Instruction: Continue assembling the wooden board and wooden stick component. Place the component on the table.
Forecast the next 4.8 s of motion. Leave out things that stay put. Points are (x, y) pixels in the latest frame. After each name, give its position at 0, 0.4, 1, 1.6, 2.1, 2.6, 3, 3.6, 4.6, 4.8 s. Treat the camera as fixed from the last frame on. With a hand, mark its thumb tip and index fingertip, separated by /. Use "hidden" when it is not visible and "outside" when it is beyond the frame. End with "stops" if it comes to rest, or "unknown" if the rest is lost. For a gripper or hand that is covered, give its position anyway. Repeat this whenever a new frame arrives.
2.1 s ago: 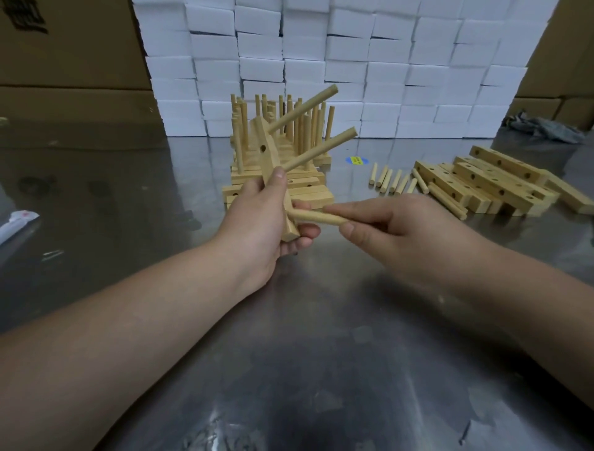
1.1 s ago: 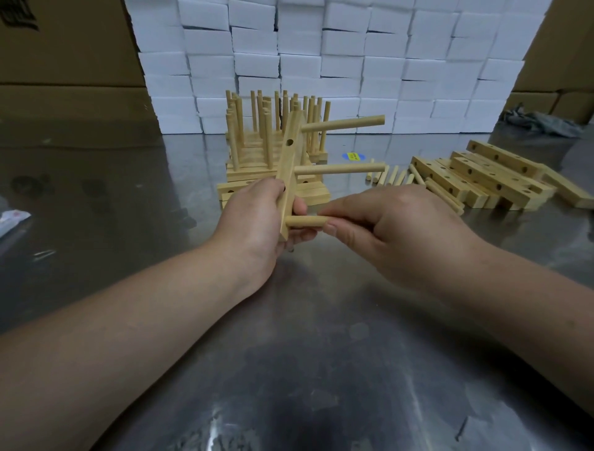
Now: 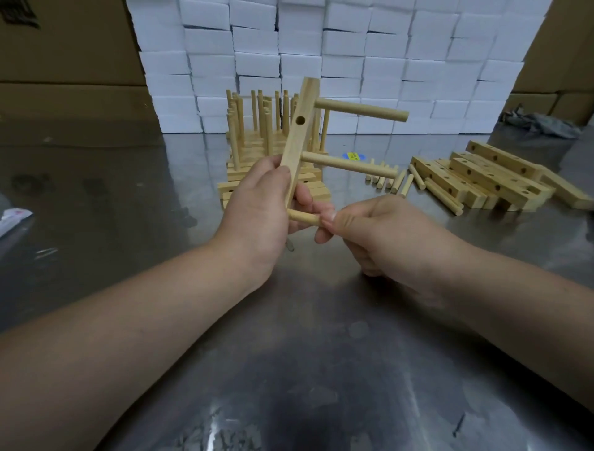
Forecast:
wooden board with pegs: (296, 149) (274, 165) (297, 167) (351, 187) (339, 186) (328, 175) (322, 177) stops
wooden stick: (309, 219) (328, 141) (365, 157) (373, 157) (370, 163) (347, 153) (339, 158) (330, 155) stops
left hand: (283, 167)/(307, 155) (271, 158)/(304, 155) (300, 171)/(327, 173) (286, 167)/(299, 166) (295, 181)/(307, 180) (297, 184)/(309, 187) (298, 185)/(309, 189) (293, 189)/(304, 201) (307, 186)/(321, 204) (300, 179)/(320, 202)
right hand: (313, 207)/(312, 237) (346, 155)/(332, 183) (310, 207)/(310, 215) (365, 196)/(378, 214) (365, 202)/(385, 210) (339, 186)/(360, 195) (333, 193)/(351, 200) (326, 186)/(338, 195) (394, 144)/(383, 130) (315, 204)/(299, 202)

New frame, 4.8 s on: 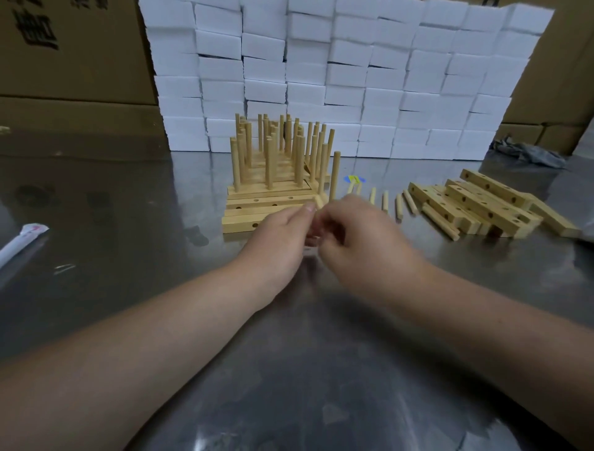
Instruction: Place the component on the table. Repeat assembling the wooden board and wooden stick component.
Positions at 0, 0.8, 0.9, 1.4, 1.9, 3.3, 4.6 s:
wooden board with holes: (498, 200) (496, 201) (496, 203) (443, 155) (380, 238) (393, 267) (394, 278)
wooden stick: (318, 202) (318, 209) (318, 209) (326, 213) (322, 210) (330, 217) (335, 231)
left hand: (309, 204)/(327, 227) (313, 214)/(320, 230) (314, 214)/(321, 232) (318, 217)/(321, 234) (309, 203)/(326, 233) (324, 216)/(341, 222) (330, 225)/(327, 244)
right hand: (323, 228)/(309, 227) (477, 192)/(480, 189) (477, 193)/(488, 200) (445, 145)/(432, 155) (358, 215)/(345, 223) (364, 213)/(333, 195) (351, 220)/(332, 204)

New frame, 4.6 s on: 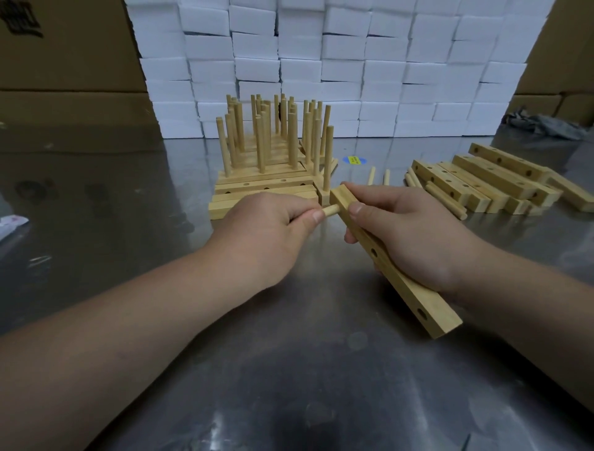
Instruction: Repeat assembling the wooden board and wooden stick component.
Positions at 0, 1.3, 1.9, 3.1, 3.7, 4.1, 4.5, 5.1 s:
wooden board with holes: (392, 260) (382, 238) (327, 206) (282, 174) (284, 176) (290, 176) stops
wooden stick: (327, 212) (352, 141) (336, 114) (313, 96) (334, 120) (344, 118) (346, 125) (355, 124)
wooden stick: (386, 179) hidden hidden (383, 175) (327, 219) (330, 221) (325, 227) (307, 229)
left hand: (321, 205)/(318, 227) (318, 186)/(323, 191) (330, 201)/(347, 210) (283, 171)/(296, 177) (273, 169)/(293, 184) (278, 173)/(302, 184) (277, 173)/(299, 182) (285, 173)/(309, 182)
right hand: (343, 199)/(323, 183) (372, 177)/(355, 170) (387, 174)/(379, 175) (408, 167)/(397, 177) (342, 217)/(337, 234) (324, 220)/(315, 225) (318, 232)/(304, 229) (304, 233)/(304, 234)

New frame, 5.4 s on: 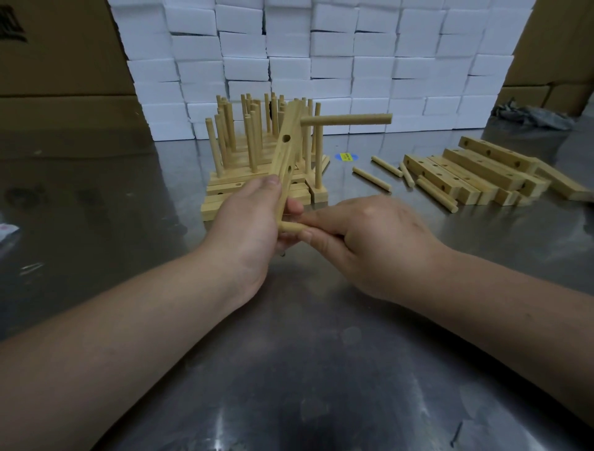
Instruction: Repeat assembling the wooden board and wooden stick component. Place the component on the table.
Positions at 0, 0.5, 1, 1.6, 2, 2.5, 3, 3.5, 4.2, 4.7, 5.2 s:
wooden board with holes: (286, 167) (289, 150) (290, 148) (278, 171) (272, 178) (286, 181) (309, 160) (370, 189) (337, 207) stops
wooden stick: (346, 120) (356, 106) (357, 105) (326, 106) (251, 86) (272, 94) (318, 70) (356, 141) (328, 149) stops
wooden stick: (296, 228) (298, 223) (298, 223) (320, 219) (328, 160) (338, 173) (383, 162) (395, 159) (346, 185) stops
left hand: (273, 170)/(297, 182) (277, 163)/(301, 179) (281, 166)/(302, 182) (285, 172)/(299, 182) (284, 173)/(299, 180) (301, 181)/(311, 185) (316, 194)/(330, 183) (311, 200)/(325, 199) (325, 212)/(338, 215) (339, 228)/(350, 235) (340, 230)/(352, 232)
right hand: (289, 228)/(282, 226) (296, 208)/(297, 243) (300, 206)/(298, 243) (315, 183)/(307, 211) (295, 213)/(298, 193) (291, 229)/(300, 218) (322, 203)/(322, 210) (379, 198)/(387, 211) (409, 134)/(376, 134) unknown

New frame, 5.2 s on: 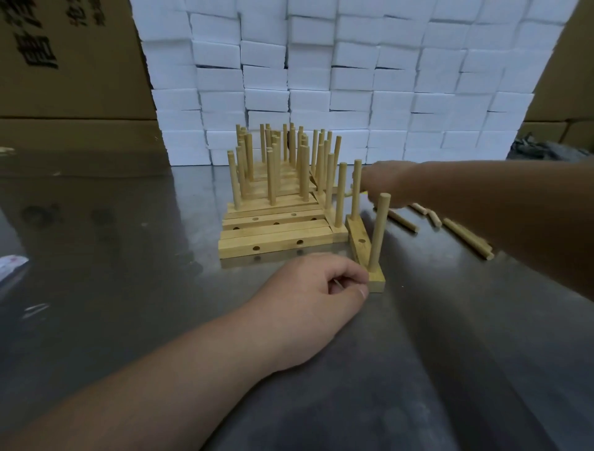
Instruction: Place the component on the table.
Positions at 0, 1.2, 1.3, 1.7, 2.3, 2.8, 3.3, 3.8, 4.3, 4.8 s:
wooden board with holes: (365, 251) (362, 229) (360, 225) (350, 213) (355, 221) stops
wooden stick: (355, 190) (345, 170) (344, 167) (336, 164) (339, 168) stops
wooden stick: (379, 232) (386, 206) (381, 200) (363, 189) (368, 191) stops
wooden board with holes: (520, 211) (520, 211) (520, 211) (520, 211) (520, 211) (520, 211) (520, 211) (520, 209) (519, 210) (481, 189)
wooden stick: hidden hidden hidden hidden hidden (351, 230) (369, 351) (349, 410) (359, 349) (360, 274)
wooden stick: (353, 192) (385, 245) (379, 235) (356, 218) (413, 207) (396, 255) (419, 246) (405, 294) stops
left hand: (373, 283)/(386, 286) (377, 298)/(383, 272) (378, 297)/(383, 268) (377, 296)/(383, 274) (374, 294)/(383, 287) (358, 249)/(367, 228) (315, 226)/(341, 233) (414, 351)/(392, 340) (405, 375)/(395, 347) (363, 275)/(374, 271)
right hand: (370, 189)/(367, 188) (378, 239)/(382, 248) (376, 233)/(382, 242) (365, 213)/(369, 225) (425, 222)/(432, 222) (356, 254)/(355, 265) (398, 245)/(397, 243) (482, 220)/(495, 237) (481, 222)/(488, 230) (492, 202)/(493, 214)

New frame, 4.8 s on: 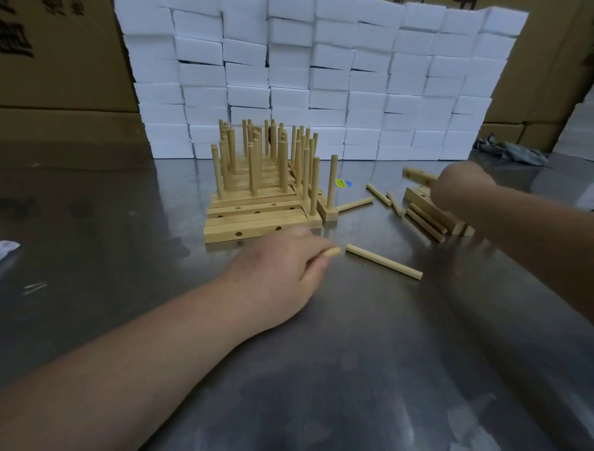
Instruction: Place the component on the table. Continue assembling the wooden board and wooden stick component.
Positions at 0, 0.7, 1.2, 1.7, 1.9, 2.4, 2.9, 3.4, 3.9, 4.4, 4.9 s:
wooden board with holes: (434, 182) (359, 237) (361, 247) (370, 245) (375, 243) (368, 260) (374, 268) (381, 281) (392, 245) (352, 255) (282, 241)
wooden stick: (329, 253) (306, 213) (313, 223) (308, 220) (307, 221) (304, 225) (313, 230) (317, 236) (340, 157) (337, 154) (321, 180)
wooden stick: (384, 261) (384, 261) (384, 261) (384, 261) (384, 261) (384, 261) (384, 261) (384, 261) (384, 261) (369, 251) (359, 243)
left hand: (329, 253)/(340, 250) (296, 220)/(304, 217) (307, 230)/(318, 228) (303, 224)/(316, 222) (305, 224)/(320, 222) (302, 229)/(314, 207) (312, 230)/(316, 233) (309, 228)/(315, 261) (266, 193)/(301, 211) (318, 216)/(336, 224) (269, 203)/(293, 211)
right hand: (445, 194)/(445, 204) (359, 241)/(335, 254) (357, 234)/(336, 243) (353, 271)/(347, 249) (351, 272)/(349, 244) (353, 255)/(333, 222) (349, 252)/(331, 213) (350, 263)/(331, 220) (374, 209)/(357, 224) (347, 226)/(341, 270) (366, 244)/(364, 250)

